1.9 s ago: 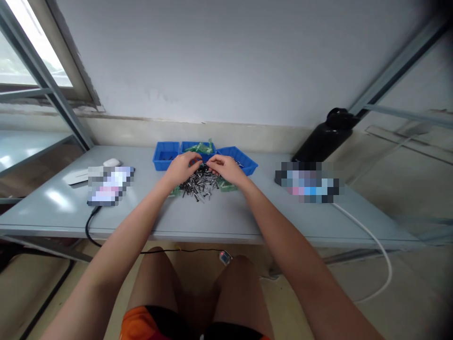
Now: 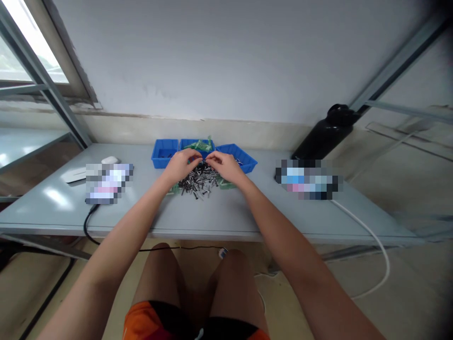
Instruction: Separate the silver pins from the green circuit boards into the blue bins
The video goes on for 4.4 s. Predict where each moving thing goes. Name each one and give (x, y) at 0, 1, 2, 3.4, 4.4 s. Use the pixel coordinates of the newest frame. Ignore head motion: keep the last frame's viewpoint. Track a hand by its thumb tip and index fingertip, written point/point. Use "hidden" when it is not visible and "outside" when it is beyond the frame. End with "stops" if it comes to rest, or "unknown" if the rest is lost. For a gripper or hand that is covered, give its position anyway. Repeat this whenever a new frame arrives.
left hand: (201, 159)/(202, 159) (201, 165)/(203, 166) (192, 156)/(194, 155) (202, 195)/(203, 194) (204, 175)/(205, 178)
right hand: (206, 161)/(206, 163) (206, 160)/(205, 161) (206, 165)/(204, 167) (215, 170)/(213, 173) (221, 183)/(219, 176)

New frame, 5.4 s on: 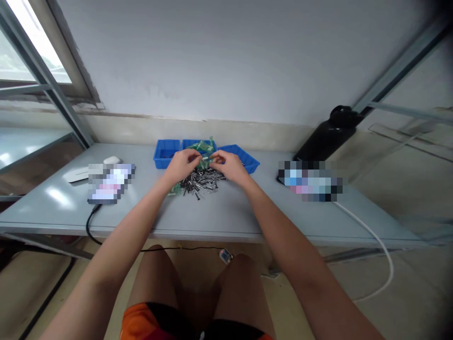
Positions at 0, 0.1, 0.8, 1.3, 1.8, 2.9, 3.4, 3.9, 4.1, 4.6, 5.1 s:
green circuit board: (205, 162) (203, 162) (206, 160) (205, 159) (205, 157) (205, 157) (205, 155) (206, 157) (206, 157) (204, 152) (205, 153)
left hand: (201, 157)/(201, 159) (200, 156)/(201, 160) (203, 157)/(201, 158) (201, 152)/(198, 160) (201, 153)/(197, 162) (202, 158)/(202, 156) (206, 156)/(207, 159) (202, 157)/(201, 157) (202, 156)/(202, 157) (199, 152)/(200, 152) (201, 155)/(200, 144)
right hand: (209, 164)/(209, 159) (208, 164)/(209, 161) (208, 156)/(215, 162) (208, 154)/(214, 164) (209, 155)/(212, 162) (210, 157)/(210, 157) (202, 164)/(204, 158) (211, 155)/(210, 156) (211, 156)/(212, 160) (212, 154)/(207, 154) (209, 157)/(210, 155)

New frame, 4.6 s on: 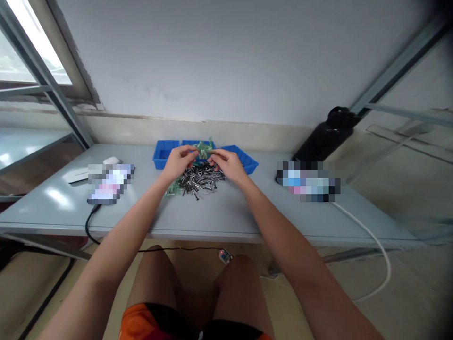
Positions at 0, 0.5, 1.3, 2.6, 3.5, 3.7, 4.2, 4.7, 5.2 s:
green circuit board: (173, 190) (173, 190) (173, 190) (173, 190) (173, 190) (173, 190) (173, 190) (170, 187) (178, 179)
left hand: (198, 153)/(200, 153) (201, 155)/(200, 145) (199, 155)/(199, 148) (199, 152)/(200, 153) (196, 154)/(195, 154) (199, 157)/(198, 157) (185, 161)/(188, 161) (175, 188)/(178, 181) (185, 175)/(184, 175)
right hand: (211, 155)/(207, 154) (209, 158)/(210, 155) (209, 156)/(208, 159) (209, 155)/(208, 159) (212, 156)/(211, 156) (209, 160)/(206, 161) (201, 147)/(201, 150) (208, 160)/(204, 158) (211, 157)/(207, 159)

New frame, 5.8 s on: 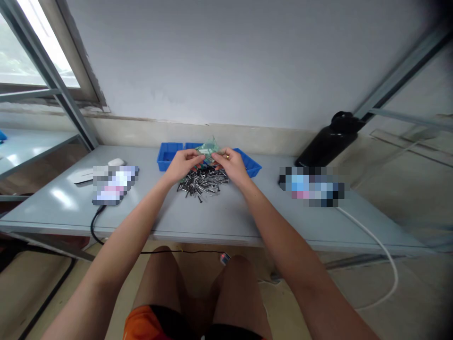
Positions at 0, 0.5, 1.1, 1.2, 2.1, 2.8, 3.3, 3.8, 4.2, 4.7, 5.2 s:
green circuit board: (207, 152) (207, 155) (205, 157) (205, 154) (206, 162) stops
left hand: (205, 157)/(202, 161) (202, 156)/(202, 153) (204, 164)/(206, 154) (205, 164)/(203, 147) (205, 162)/(207, 153) (208, 162)/(206, 157) (206, 162)/(203, 163) (208, 160)/(202, 165) (206, 158)/(200, 166) (205, 156)/(201, 163) (207, 158)/(202, 160)
right hand: (210, 154)/(215, 158) (208, 158)/(214, 144) (208, 157)/(210, 156) (209, 157)/(210, 152) (208, 162)/(208, 152) (207, 160)/(210, 155) (206, 164)/(207, 164) (208, 160)/(210, 163) (208, 158)/(210, 164) (209, 161)/(207, 161) (205, 162)/(205, 162)

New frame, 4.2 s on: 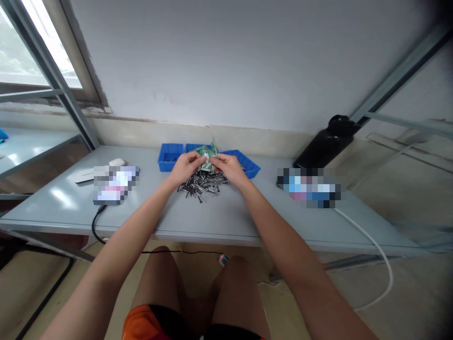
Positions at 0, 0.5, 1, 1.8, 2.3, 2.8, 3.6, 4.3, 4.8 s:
green circuit board: (207, 162) (207, 162) (206, 161) (207, 156) (206, 159) (207, 163) (207, 158) (206, 157) (208, 151)
left hand: (206, 158)/(200, 166) (206, 157)/(202, 163) (208, 159)/(203, 160) (204, 157)/(205, 154) (204, 159)/(202, 165) (204, 161)/(203, 166) (204, 157)/(204, 157) (203, 161)/(204, 157) (192, 159)/(195, 155)
right hand: (209, 158)/(210, 165) (209, 162)/(208, 161) (205, 163)/(206, 162) (212, 156)/(212, 155) (209, 159)/(209, 158) (207, 162)/(211, 168) (209, 159)/(210, 162) (210, 160)/(209, 157) (212, 153)/(209, 152)

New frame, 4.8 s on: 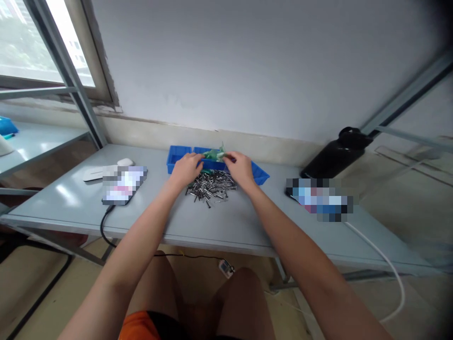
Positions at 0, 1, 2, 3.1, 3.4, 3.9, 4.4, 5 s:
green circuit board: (201, 175) (192, 176) (210, 162) (216, 163) (218, 161) (217, 167) stops
left hand: (202, 163)/(205, 159) (184, 186)/(189, 182) (201, 164)/(204, 164) (216, 172)/(214, 161) (215, 169)/(216, 155) (214, 170)/(216, 166) (211, 170)/(215, 170) (213, 168)/(215, 170)
right hand: (222, 158)/(219, 157) (231, 170)/(229, 166) (218, 168)/(218, 162) (220, 167)/(221, 169) (218, 173)/(219, 166) (218, 172)/(218, 161) (218, 172)/(221, 168) (221, 171)/(221, 165)

